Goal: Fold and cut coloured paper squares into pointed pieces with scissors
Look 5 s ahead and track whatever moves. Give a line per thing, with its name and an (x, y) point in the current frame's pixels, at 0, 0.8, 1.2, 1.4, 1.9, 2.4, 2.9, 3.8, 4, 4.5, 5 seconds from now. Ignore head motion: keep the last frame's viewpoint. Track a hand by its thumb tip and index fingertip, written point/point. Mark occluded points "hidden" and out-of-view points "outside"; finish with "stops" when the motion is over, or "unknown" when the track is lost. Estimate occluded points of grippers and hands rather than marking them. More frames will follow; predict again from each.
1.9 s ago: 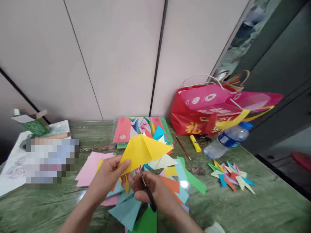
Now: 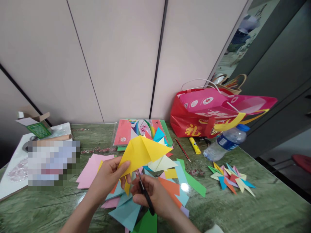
creased yellow paper: (142, 153) (143, 154) (144, 155) (144, 155) (144, 157) (145, 157) (144, 157) (142, 156) (142, 156) (142, 157) (146, 161)
left hand: (134, 163)/(130, 172) (136, 165)/(132, 174) (137, 169)/(136, 174) (136, 169)/(136, 172) (136, 169)/(136, 175) (136, 170)/(136, 174) (135, 170)/(136, 173) (135, 170)/(136, 173) (135, 170)/(135, 173) (135, 170)/(135, 174) (143, 178)/(138, 179)
right hand: (131, 205)/(134, 187) (135, 200)/(135, 185) (135, 199)/(136, 188) (135, 200)/(135, 186) (135, 201)/(135, 189) (133, 201)/(134, 188) (134, 200)/(135, 191) (134, 197)/(134, 191) (134, 197)/(135, 191) (133, 200)/(136, 190) (136, 200)/(139, 189)

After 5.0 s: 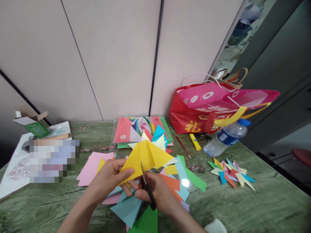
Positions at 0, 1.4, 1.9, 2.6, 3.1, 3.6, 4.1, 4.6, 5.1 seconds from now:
black-handled scissors: (146, 186) (143, 187) (146, 187) (146, 187) (146, 186) (146, 187) (143, 189) (141, 195) (140, 196)
creased yellow paper: (145, 158) (138, 161) (142, 164) (142, 164) (140, 164) (136, 167) (130, 166) (131, 165) (130, 172)
left hand: (143, 175)/(138, 176) (133, 162)/(126, 174) (136, 165)/(131, 178) (136, 165)/(131, 178) (137, 165)/(132, 178) (135, 163)/(135, 165) (128, 158)/(127, 162) (127, 158)/(126, 162) (130, 163)/(126, 171)
right hand: (135, 196)/(138, 186) (130, 205)/(135, 184) (134, 199)/(135, 190) (133, 199)/(134, 190) (132, 198)/(135, 189) (131, 195)/(139, 189) (131, 205)/(135, 188) (133, 209)/(134, 196) (133, 218)/(127, 191)

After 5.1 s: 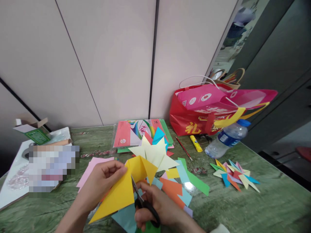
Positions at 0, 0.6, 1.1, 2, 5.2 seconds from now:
black-handled scissors: (141, 203) (148, 202) (149, 206) (149, 206) (144, 192)
creased yellow paper: (130, 178) (137, 182) (138, 183) (138, 182) (126, 148)
left hand: (130, 168)/(126, 177) (137, 172)/(133, 181) (137, 174)/(133, 183) (137, 171)/(134, 183) (120, 163)/(119, 156)
right hand: (134, 227)/(128, 198) (132, 229)/(136, 195) (128, 225)/(136, 195) (130, 224)/(136, 198) (134, 196)/(139, 192)

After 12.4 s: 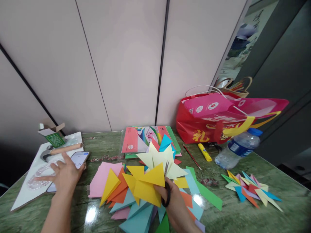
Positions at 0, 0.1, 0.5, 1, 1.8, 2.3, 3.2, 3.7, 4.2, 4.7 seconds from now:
black-handled scissors: (166, 184) (165, 184) (170, 181) (168, 176) (160, 186) (146, 193) (152, 191) (154, 193) stops
creased yellow paper: (150, 183) (150, 183) (155, 178) (147, 170) (128, 150) (128, 148) (139, 156) stops
right hand: (153, 185)/(153, 176) (153, 184)/(153, 175) (155, 179)/(158, 170) (156, 174)/(158, 168) (145, 192)/(149, 177) (134, 214)/(136, 191) (139, 202)/(139, 189) (142, 213)/(143, 192) (140, 208)/(142, 192) (139, 208)/(142, 195)

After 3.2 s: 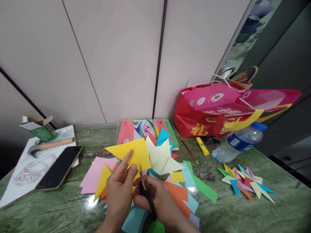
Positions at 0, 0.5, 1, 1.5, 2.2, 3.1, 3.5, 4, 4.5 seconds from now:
black-handled scissors: (146, 192) (148, 193) (148, 194) (148, 194) (148, 199) (151, 198) (150, 198) (150, 194) (150, 195)
creased yellow paper: (133, 153) (134, 155) (135, 155) (134, 155) (132, 156) (138, 159) stops
left hand: (137, 164)/(129, 152) (139, 165)/(131, 153) (140, 166)/(131, 154) (140, 168)/(131, 154) (138, 172)/(129, 155) (143, 174)/(134, 157) (143, 174)/(134, 157) (142, 173)/(132, 156) (139, 165)/(133, 159)
right hand: (130, 206)/(132, 189) (134, 217)/(136, 191) (133, 211)/(135, 192) (131, 212)/(136, 195) (131, 216)/(139, 202) (135, 218)/(139, 195) (134, 215)/(140, 196) (133, 209)/(141, 196) (134, 205)/(140, 194)

